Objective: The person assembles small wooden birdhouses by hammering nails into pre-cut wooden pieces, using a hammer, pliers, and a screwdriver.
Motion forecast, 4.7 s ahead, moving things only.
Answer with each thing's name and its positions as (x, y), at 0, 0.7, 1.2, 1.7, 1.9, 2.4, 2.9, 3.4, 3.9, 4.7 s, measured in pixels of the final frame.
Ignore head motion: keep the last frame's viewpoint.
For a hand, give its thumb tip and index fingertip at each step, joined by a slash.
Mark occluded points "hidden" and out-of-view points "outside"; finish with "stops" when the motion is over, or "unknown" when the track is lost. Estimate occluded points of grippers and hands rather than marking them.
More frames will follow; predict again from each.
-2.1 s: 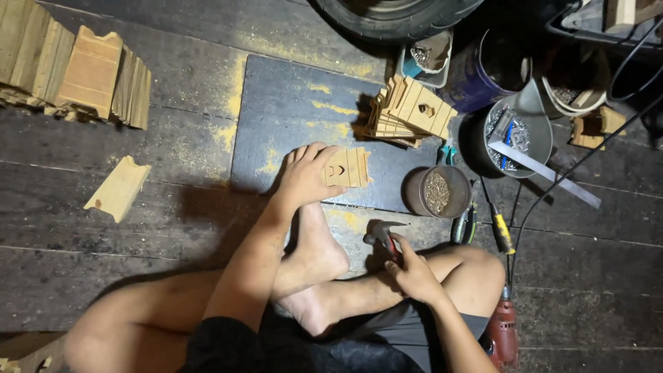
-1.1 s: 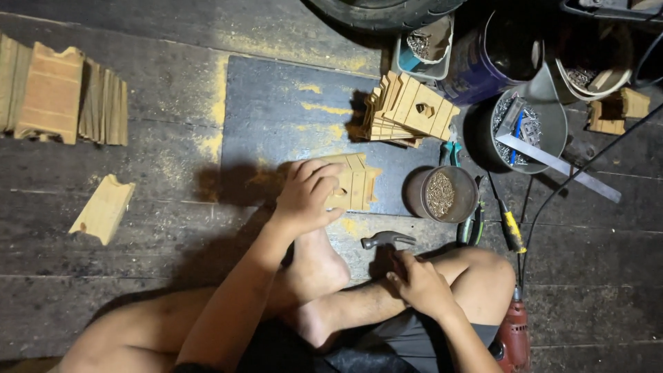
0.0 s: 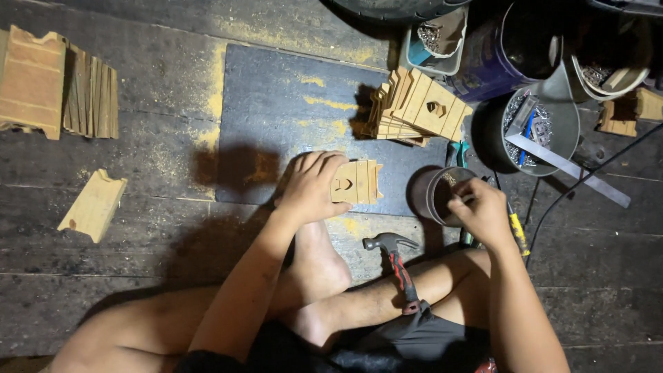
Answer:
claw hammer with red and black handle: (398, 266) (398, 266) (398, 266) (398, 266) (398, 266) (398, 264) (397, 243) (396, 234) (389, 238) (374, 229)
left hand: (347, 207)/(346, 161) (341, 208)/(342, 160) (343, 207)/(342, 161) (330, 207)/(336, 160) (329, 207)/(330, 167) (346, 208)/(337, 162) (333, 207)/(338, 164) (331, 207)/(339, 165) (328, 206)/(335, 167) (338, 208)/(340, 166)
right hand: (453, 200)/(456, 195) (438, 204)/(436, 201) (355, 204)/(357, 198) (351, 204)/(352, 194) (349, 219)/(355, 199) (395, 277)/(400, 260) (374, 252)/(389, 250) (376, 248)/(384, 253) (365, 251)/(375, 250) (370, 250)/(374, 235)

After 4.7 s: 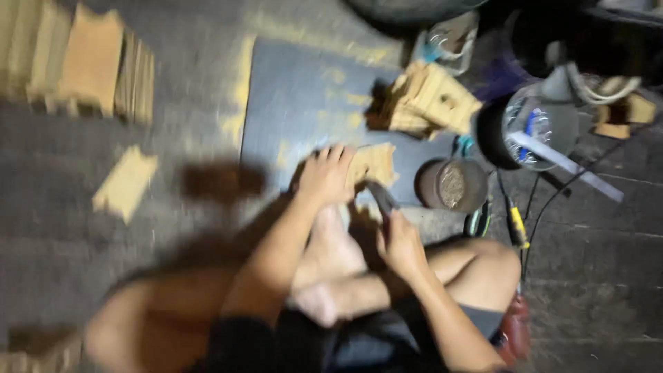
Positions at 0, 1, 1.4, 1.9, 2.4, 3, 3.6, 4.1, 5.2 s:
claw hammer with red and black handle: (386, 207) (399, 242) stops
yellow-handled file: (516, 221) (508, 212) (558, 257) (452, 254) (425, 229) (434, 212) (431, 220) (436, 207) (436, 209)
left hand: (352, 190)/(355, 151) (355, 145)/(339, 147) (353, 182)/(340, 170) (369, 201)/(368, 198) (413, 227)/(418, 213) (422, 205)/(424, 200) (421, 216)/(421, 209) (426, 201)/(426, 193) (426, 209)/(425, 201)
right hand: (380, 230)/(385, 217) (501, 228)/(515, 221) (549, 272)/(559, 277) (453, 271)/(457, 243) (434, 247)/(425, 224) (453, 227)/(439, 214) (439, 237)/(431, 219) (457, 218)/(446, 212) (446, 222)/(438, 214)

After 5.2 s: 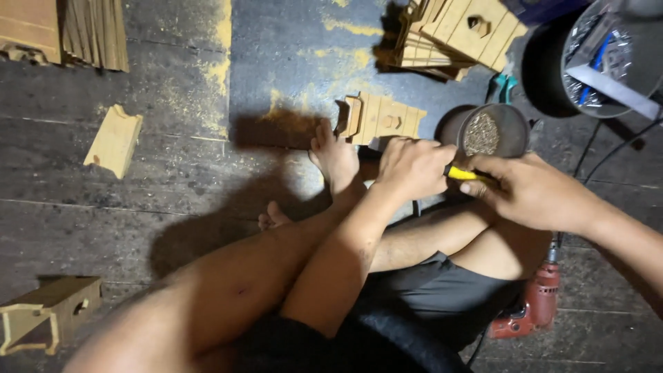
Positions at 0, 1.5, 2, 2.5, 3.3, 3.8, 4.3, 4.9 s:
partly assembled wooden birdhouse: (384, 121) (384, 121) (384, 121) (384, 121) (375, 107) (380, 109) stops
yellow-handled file: (456, 172) (450, 176) (449, 182) (468, 191) (570, 188) stops
green and black pliers: (532, 161) (532, 161) (532, 161) (532, 161) (519, 156) (589, 192) (403, 166) (406, 159)
left hand: (446, 169)/(446, 160) (445, 177)/(428, 178) (440, 179)/(429, 181) (415, 182)/(426, 159) (346, 112)/(339, 87) (361, 97)/(363, 77) (367, 93)/(372, 85) (366, 94)/(372, 85)
right hand: (468, 188)/(459, 177) (458, 195)/(446, 191) (452, 199)/(453, 192) (476, 208)/(475, 197) (495, 179)/(530, 158) (547, 225)/(555, 223) (411, 207)/(421, 196) (420, 199)/(430, 187)

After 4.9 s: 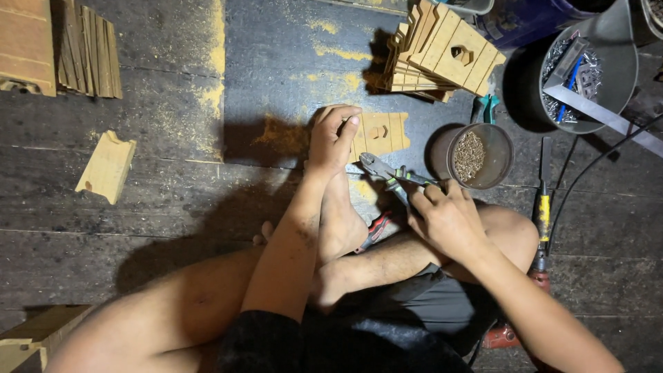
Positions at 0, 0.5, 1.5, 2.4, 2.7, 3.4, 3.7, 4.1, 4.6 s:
green and black pliers: (396, 179) (398, 177) (537, 166) (512, 187) stops
teal-handled cutting pliers: (487, 103) (487, 103) (487, 103) (487, 103) (505, 96) (412, 209) (409, 197) (391, 181) (389, 174)
left hand: (356, 119)/(361, 111) (357, 118)/(362, 111) (362, 155)/(354, 118) (362, 154)/(345, 120) (348, 141)/(329, 114) (408, 191)/(416, 191) (351, 142)/(337, 127) (355, 112)/(350, 122) (353, 112)/(348, 125)
right hand: (411, 218)/(420, 206) (415, 217)/(425, 205) (531, 189)/(546, 194) (473, 117)/(496, 95) (506, 114)/(519, 92) (403, 248)/(427, 217) (406, 229)/(415, 221) (399, 214)/(406, 196) (401, 207)/(407, 191)

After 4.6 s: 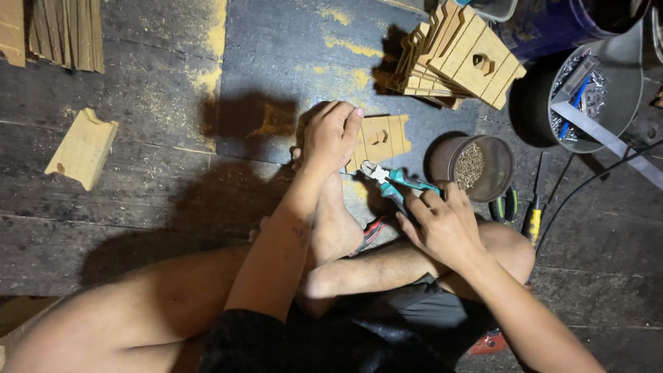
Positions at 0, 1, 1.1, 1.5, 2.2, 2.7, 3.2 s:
teal-handled cutting pliers: (393, 181) (396, 176) (397, 176) (397, 169) (394, 181) (398, 180) (400, 179)
right hand: (402, 216)/(409, 201) (413, 212)/(419, 193) (416, 209)/(420, 190) (426, 195)/(425, 179) (419, 218)/(417, 201) (424, 221)/(428, 200) (423, 220)/(427, 202)

